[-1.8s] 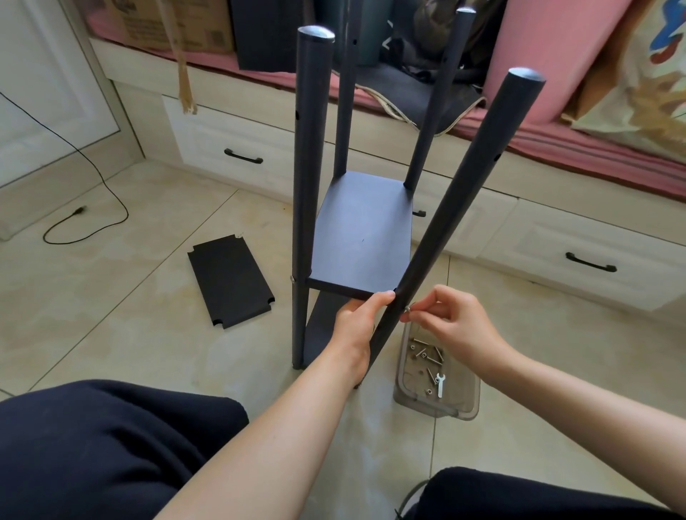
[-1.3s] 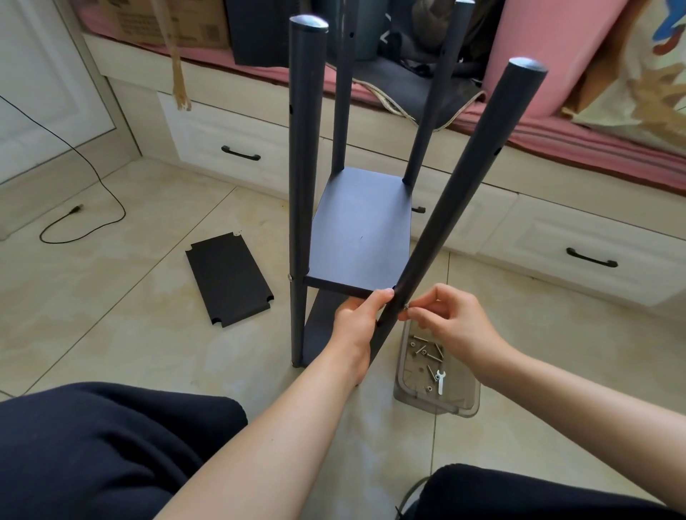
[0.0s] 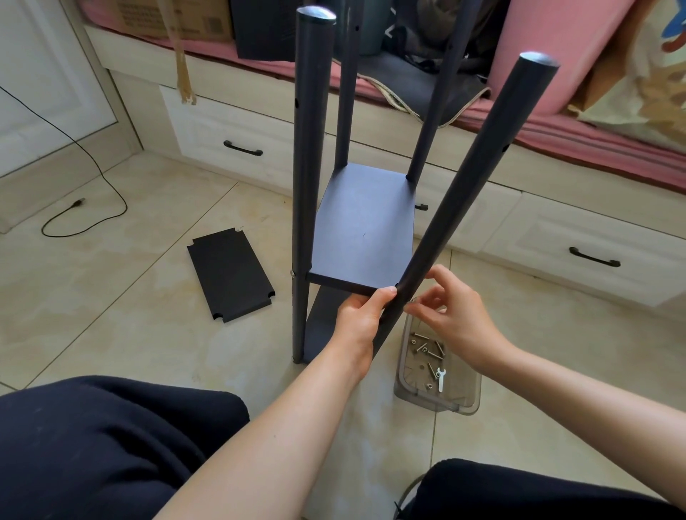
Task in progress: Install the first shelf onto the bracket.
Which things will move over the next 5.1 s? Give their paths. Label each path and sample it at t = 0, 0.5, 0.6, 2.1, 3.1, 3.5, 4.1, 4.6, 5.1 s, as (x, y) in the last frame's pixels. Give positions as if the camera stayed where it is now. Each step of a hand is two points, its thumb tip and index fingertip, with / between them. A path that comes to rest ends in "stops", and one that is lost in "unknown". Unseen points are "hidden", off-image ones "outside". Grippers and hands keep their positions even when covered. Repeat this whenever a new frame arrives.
black metal shelf rack: (363, 226) (363, 226) (363, 227) (368, 223) (383, 229) (388, 228) (385, 229) (372, 219) (329, 209)
left hand: (394, 284)/(397, 287) (392, 283)/(395, 285) (392, 283)/(395, 284) (409, 301)/(379, 266) (407, 292)/(377, 280) (409, 292)/(377, 277) (410, 291)/(383, 280) (419, 297)/(395, 238) (379, 272)/(357, 218)
right hand: (404, 306)/(408, 283) (403, 304)/(406, 275) (405, 303)/(407, 273) (425, 290)/(407, 271) (411, 373)/(406, 357) (409, 366)/(406, 347) (413, 336)/(416, 338) (401, 292)/(395, 295) (375, 271)/(369, 277)

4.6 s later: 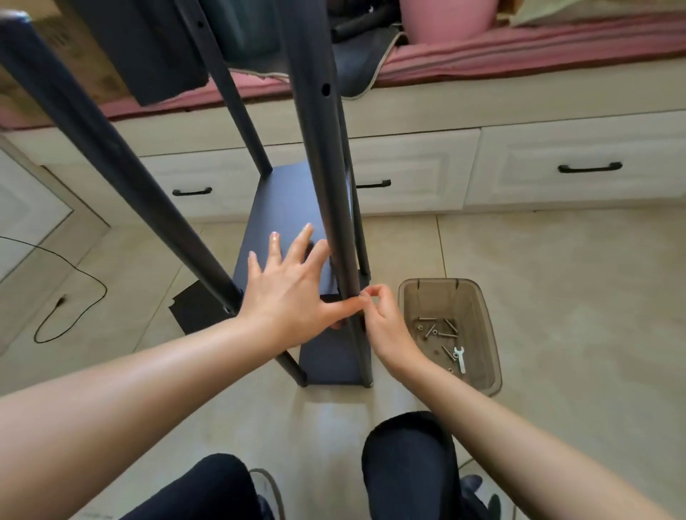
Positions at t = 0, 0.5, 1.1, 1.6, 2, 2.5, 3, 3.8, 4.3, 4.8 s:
black metal shelf rack: (298, 225) (242, 232) (164, 287) (155, 344) (161, 358) (170, 358) (169, 356) (174, 355) stops
left hand: (367, 296)/(331, 235) (306, 286)/(279, 231) (186, 339)/(167, 302) (169, 399)/(156, 373) (178, 418)/(167, 391) (178, 428)/(177, 416) (185, 423)/(148, 408) (191, 437)/(194, 387) stops
right hand: (364, 290)/(359, 295) (321, 280)/(320, 287) (236, 307)/(238, 312) (213, 352)/(214, 355) (212, 368)/(219, 370) (220, 369)/(226, 376) (217, 379)/(221, 381) (194, 413)/(190, 413) (195, 418)/(192, 419) (194, 419)/(199, 421)

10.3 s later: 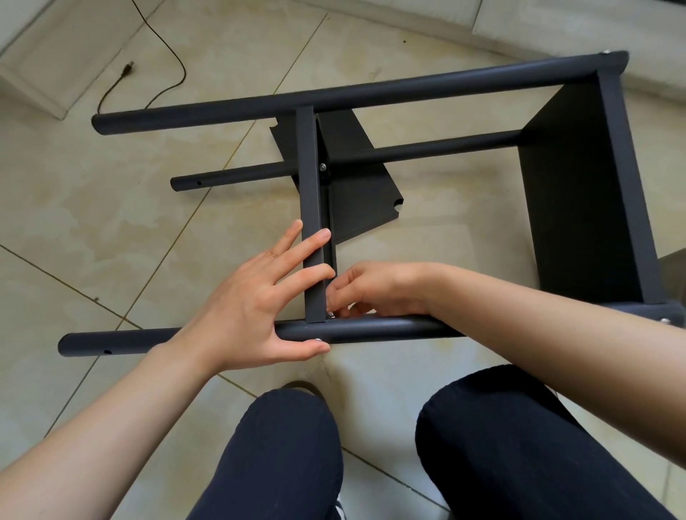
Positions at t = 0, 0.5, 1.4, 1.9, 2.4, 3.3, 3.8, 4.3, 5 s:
black metal shelf rack: (314, 214) (315, 219) (317, 207) (340, 139) hidden outside hidden hidden hidden
silver screw: hidden hidden (322, 318) (339, 240) (605, 260) (539, 418) hidden hidden hidden
left hand: (331, 340)/(332, 274) (334, 338)/(338, 258) (277, 294)/(288, 292) (259, 186)/(255, 175) unknown
right hand: (326, 311)/(332, 319) (357, 320)/(361, 325) (373, 307)/(367, 298) (401, 264)/(391, 249) outside unknown

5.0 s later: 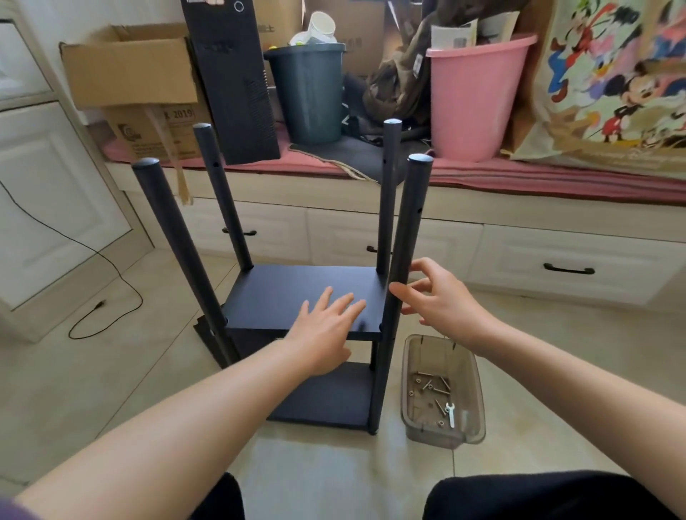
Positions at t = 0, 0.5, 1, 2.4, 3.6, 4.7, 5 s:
black metal shelf rack: (305, 300) (306, 298) (306, 298) (324, 303) (306, 300) stops
silver screw: hidden hidden hidden hidden (431, 374) (398, 345) (397, 347)
left hand: (346, 344)/(362, 296) (349, 335)/(373, 292) (379, 347)/(371, 293) (389, 333)/(366, 313) (389, 342)/(367, 313) (357, 330)/(355, 339) (375, 330)/(376, 333)
right hand: (390, 281)/(396, 271) (387, 284)/(385, 265) (382, 285)/(385, 266) (422, 393)/(426, 384) (434, 380)/(439, 379) (401, 354)/(407, 351) (399, 362)/(405, 359)

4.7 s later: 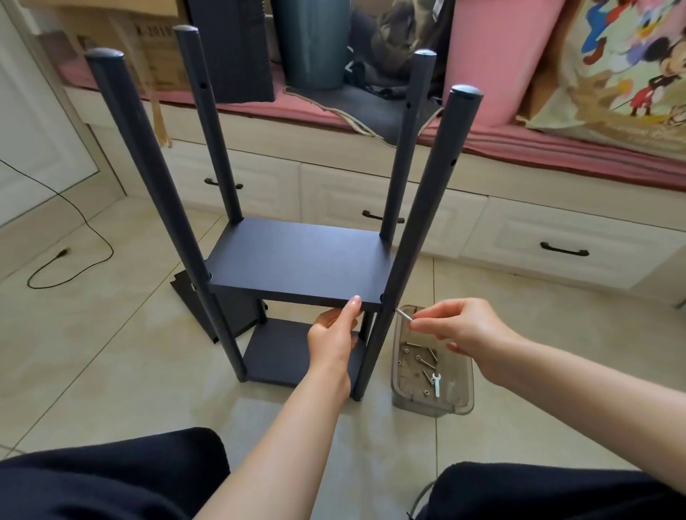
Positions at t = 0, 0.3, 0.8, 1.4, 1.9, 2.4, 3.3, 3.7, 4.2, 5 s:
left hand: (358, 297)/(355, 306) (379, 298)/(379, 301) (379, 299)/(383, 301) (380, 298)/(385, 307) stops
right hand: (406, 325)/(413, 322) (403, 334)/(409, 331) (401, 331)/(403, 324) (404, 324)/(405, 320) (399, 321)/(400, 318) (397, 321)/(404, 321) (395, 323)/(404, 323) (396, 323)/(406, 323) (399, 326)/(408, 325) (393, 319)/(401, 319)

